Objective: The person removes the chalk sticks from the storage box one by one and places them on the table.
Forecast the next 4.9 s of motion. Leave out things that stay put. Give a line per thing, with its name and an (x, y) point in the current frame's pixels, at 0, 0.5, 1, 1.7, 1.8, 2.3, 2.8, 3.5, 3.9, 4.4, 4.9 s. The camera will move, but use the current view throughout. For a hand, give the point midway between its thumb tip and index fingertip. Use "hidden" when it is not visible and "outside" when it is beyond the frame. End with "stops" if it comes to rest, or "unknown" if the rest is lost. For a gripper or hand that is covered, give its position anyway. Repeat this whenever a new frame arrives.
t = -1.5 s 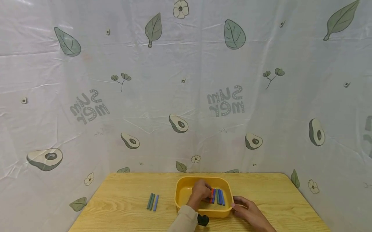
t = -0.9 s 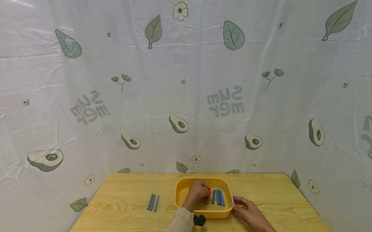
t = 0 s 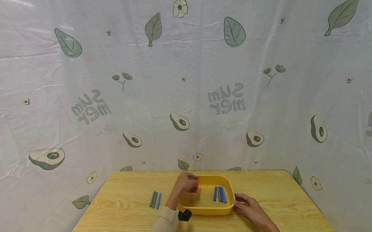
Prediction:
red chalk stick: (198, 184) (189, 181) (178, 181) (159, 186) (158, 187) (152, 190) (151, 194) (151, 197) stops
left hand: (202, 183) (193, 179) (182, 179) (163, 183) (162, 184) (156, 187) (154, 192) (153, 193) (154, 193) (157, 189) (167, 184)

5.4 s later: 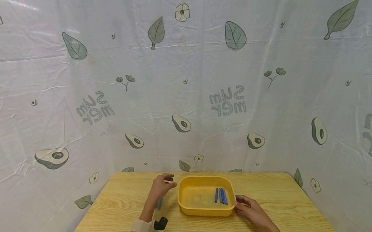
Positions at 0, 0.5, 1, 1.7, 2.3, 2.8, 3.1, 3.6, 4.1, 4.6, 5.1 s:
left hand: (179, 179) (192, 179) (200, 180) (210, 182) (218, 186) (221, 189) (221, 191) (221, 192) (220, 192) (220, 192) (215, 190)

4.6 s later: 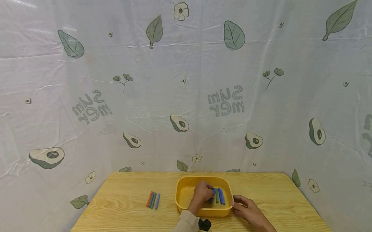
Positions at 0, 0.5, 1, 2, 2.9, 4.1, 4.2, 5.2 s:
blue chalk stick: (213, 194) (207, 192) (202, 190) (185, 183) (169, 185) (149, 194) (148, 194) (148, 198)
left hand: (218, 192) (212, 190) (207, 187) (190, 181) (173, 183) (152, 191) (152, 191) (151, 195)

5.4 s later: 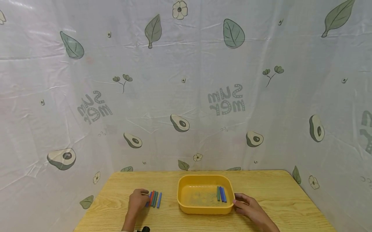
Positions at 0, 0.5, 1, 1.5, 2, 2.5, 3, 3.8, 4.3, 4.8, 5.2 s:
left hand: (152, 196) (152, 195) (161, 189) (173, 183) (183, 180) (195, 181) (205, 184) (217, 185) (222, 188) (223, 191) (223, 191)

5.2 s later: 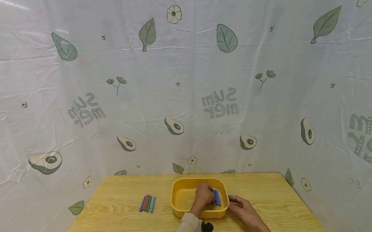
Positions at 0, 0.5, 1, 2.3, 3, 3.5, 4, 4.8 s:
green chalk stick: (213, 197) (212, 195) (205, 192) (150, 187) (141, 194) (139, 199) (139, 203) (140, 203)
left hand: (217, 194) (217, 194) (209, 189) (153, 186) (143, 194) (141, 198) stops

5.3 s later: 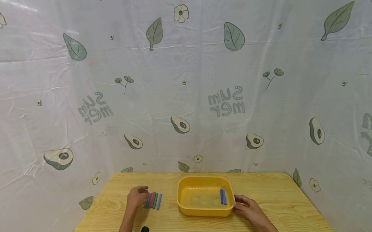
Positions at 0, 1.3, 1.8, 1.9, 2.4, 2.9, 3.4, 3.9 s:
left hand: (152, 191) (187, 178) (199, 179) (201, 180) (208, 184) (215, 186) (220, 188) (224, 191)

